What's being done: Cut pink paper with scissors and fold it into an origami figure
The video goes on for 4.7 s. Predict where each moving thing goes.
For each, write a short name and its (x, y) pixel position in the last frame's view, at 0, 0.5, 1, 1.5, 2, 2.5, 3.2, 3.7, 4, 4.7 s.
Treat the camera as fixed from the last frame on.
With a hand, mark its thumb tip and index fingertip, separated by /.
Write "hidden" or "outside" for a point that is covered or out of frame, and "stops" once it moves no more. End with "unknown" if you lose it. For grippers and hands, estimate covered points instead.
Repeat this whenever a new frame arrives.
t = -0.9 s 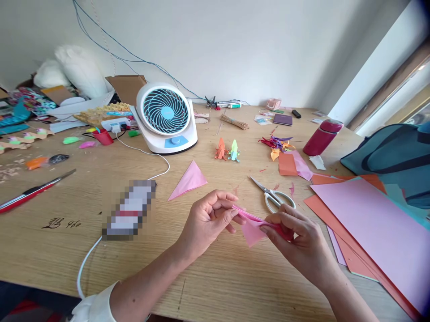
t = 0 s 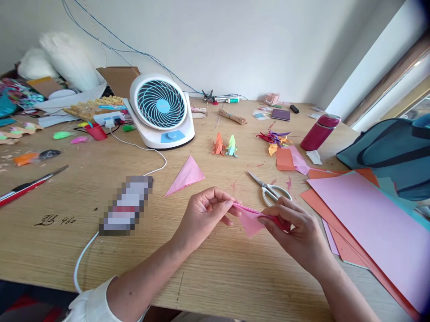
folded pink paper: (253, 220) (252, 228) (253, 239) (255, 229) (250, 229) (252, 229) (254, 225) (250, 229) (253, 227) (259, 217)
left hand: (236, 200)/(234, 205) (237, 209)/(239, 209) (245, 226)/(245, 225) (248, 221)/(241, 229) (242, 224)/(237, 231) (241, 222)/(237, 231) (243, 220)/(237, 229) (242, 213)/(240, 231) (244, 220)/(237, 232) (242, 212)/(238, 218)
right hand: (264, 217)/(262, 222) (263, 219)/(264, 229) (259, 227)/(262, 236) (261, 222)/(260, 208) (261, 216)/(267, 219) (260, 212)/(265, 215) (247, 221)/(250, 224) (251, 218)/(257, 223) (253, 216)/(257, 221) (265, 208)/(268, 221)

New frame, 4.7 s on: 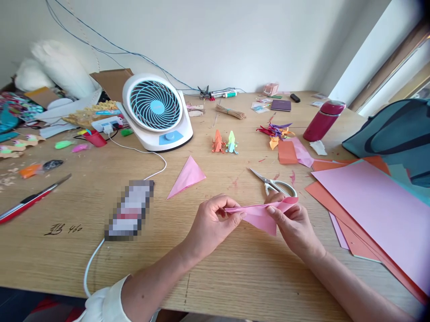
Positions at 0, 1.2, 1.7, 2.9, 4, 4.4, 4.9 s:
folded pink paper: (262, 216) (262, 219) (258, 215) (266, 201) (267, 202) (264, 209) (261, 210)
left hand: (244, 211)/(240, 218) (243, 216)/(242, 219) (244, 218)/(237, 223) (257, 212)/(246, 223) (266, 206)/(252, 215) (262, 211)/(247, 217) (257, 215)/(246, 221)
right hand: (268, 205)/(272, 219) (262, 210)/(269, 221) (267, 211)/(262, 207) (263, 203)/(264, 203) (268, 202)/(266, 211) (275, 208)/(274, 208) (269, 210)/(277, 218)

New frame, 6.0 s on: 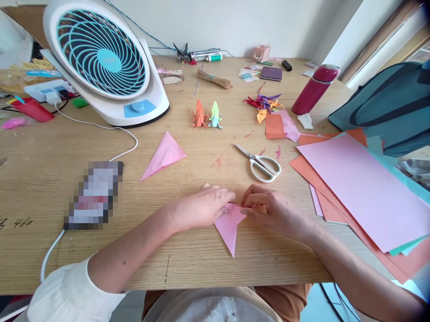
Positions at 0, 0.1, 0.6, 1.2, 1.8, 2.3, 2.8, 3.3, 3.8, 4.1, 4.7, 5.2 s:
folded pink paper: (230, 223) (230, 222) (232, 218) (233, 218) (232, 217) (232, 217) (232, 217) (232, 214) stops
left hand: (227, 209)/(228, 212) (227, 208)/(232, 207) (227, 209)/(234, 210) (219, 227)/(235, 214) (222, 230)/(235, 211) (224, 243)/(239, 220) (226, 246)/(242, 220) (231, 251)/(230, 212) (232, 257)/(236, 213) (233, 259)/(239, 215) (234, 256)/(236, 210) (236, 256)/(236, 209)
right hand: (243, 209)/(245, 215) (244, 209)/(247, 215) (252, 208)/(259, 214) (254, 208)/(249, 212) (244, 249)/(231, 230) (251, 256)/(238, 237) (252, 248)/(241, 233) (234, 242)/(234, 216) (234, 244)/(237, 220) (235, 243)/(238, 220) (226, 238)/(235, 213) (228, 238)/(241, 214)

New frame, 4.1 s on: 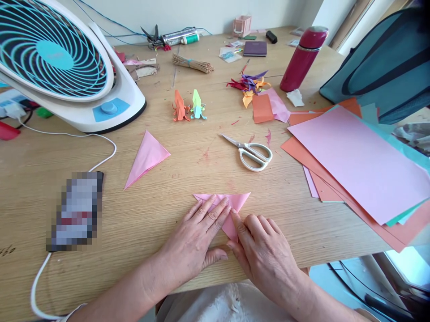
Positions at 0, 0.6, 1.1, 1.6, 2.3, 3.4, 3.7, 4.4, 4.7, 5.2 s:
folded pink paper: (227, 210) (225, 208) (227, 210) (226, 210) (227, 209) (227, 214) (226, 211) (219, 197) (213, 199) (208, 196)
left hand: (230, 255)/(232, 210) (230, 252)/(228, 206) (233, 251)/(228, 204) (234, 253)/(228, 205) (232, 250)/(228, 204) (222, 211)/(225, 196) (220, 209)/(217, 199) (234, 194)/(221, 190) (235, 192)/(224, 189) (230, 183)/(222, 181)
right hand: (230, 240)/(231, 215) (221, 236)/(228, 208) (222, 235)/(235, 208) (225, 234)/(229, 208) (226, 230)/(231, 201) (254, 220)/(254, 197) (259, 219)/(256, 198) (230, 194)/(239, 200) (222, 192)/(232, 199) (215, 186)/(228, 193)

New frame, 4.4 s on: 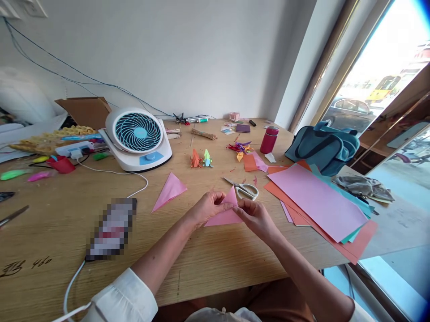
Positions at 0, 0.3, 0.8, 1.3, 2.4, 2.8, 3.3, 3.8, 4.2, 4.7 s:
folded pink paper: (226, 211) (222, 213) (218, 214) (215, 207) (225, 197) (223, 201) (225, 199) (229, 195) (232, 192) (233, 190)
left hand: (236, 206)/(227, 208) (236, 205)/(229, 207) (233, 203)/(227, 204) (224, 187)/(218, 192) (228, 193)/(227, 196) (228, 194)/(223, 200) (225, 192)/(219, 200) (222, 192)/(216, 200) (220, 190)/(215, 198) (217, 185)/(215, 195)
right hand: (233, 207)/(239, 215) (228, 207)/(234, 216) (223, 206)/(231, 213) (218, 201)/(226, 204) (225, 192)/(231, 199) (223, 197)/(229, 202) (225, 191)/(225, 197) (229, 188)/(230, 195) (230, 189)/(230, 194) (238, 182)/(234, 195)

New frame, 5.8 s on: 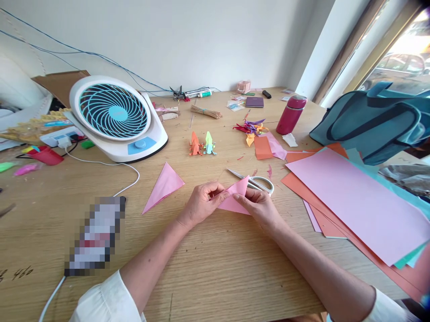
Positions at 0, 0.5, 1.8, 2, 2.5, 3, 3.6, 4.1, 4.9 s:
folded pink paper: (234, 198) (229, 196) (224, 203) (215, 218) (214, 226) (216, 231) (213, 223) stops
left hand: (230, 193)/(225, 199) (228, 190)/(222, 198) (220, 193)/(225, 195) (214, 202)/(219, 211) (209, 191)/(211, 193) (215, 216)/(211, 201) (210, 196)/(212, 191) (212, 199)/(199, 213) (218, 210)/(213, 214)
right hand: (235, 194)/(235, 203) (232, 197)/(235, 205) (238, 192)/(246, 209) (242, 193)/(244, 202) (233, 213)/(226, 204) (235, 213)/(228, 208) (231, 219)/(224, 220) (236, 223)/(231, 229) (236, 230)/(227, 241)

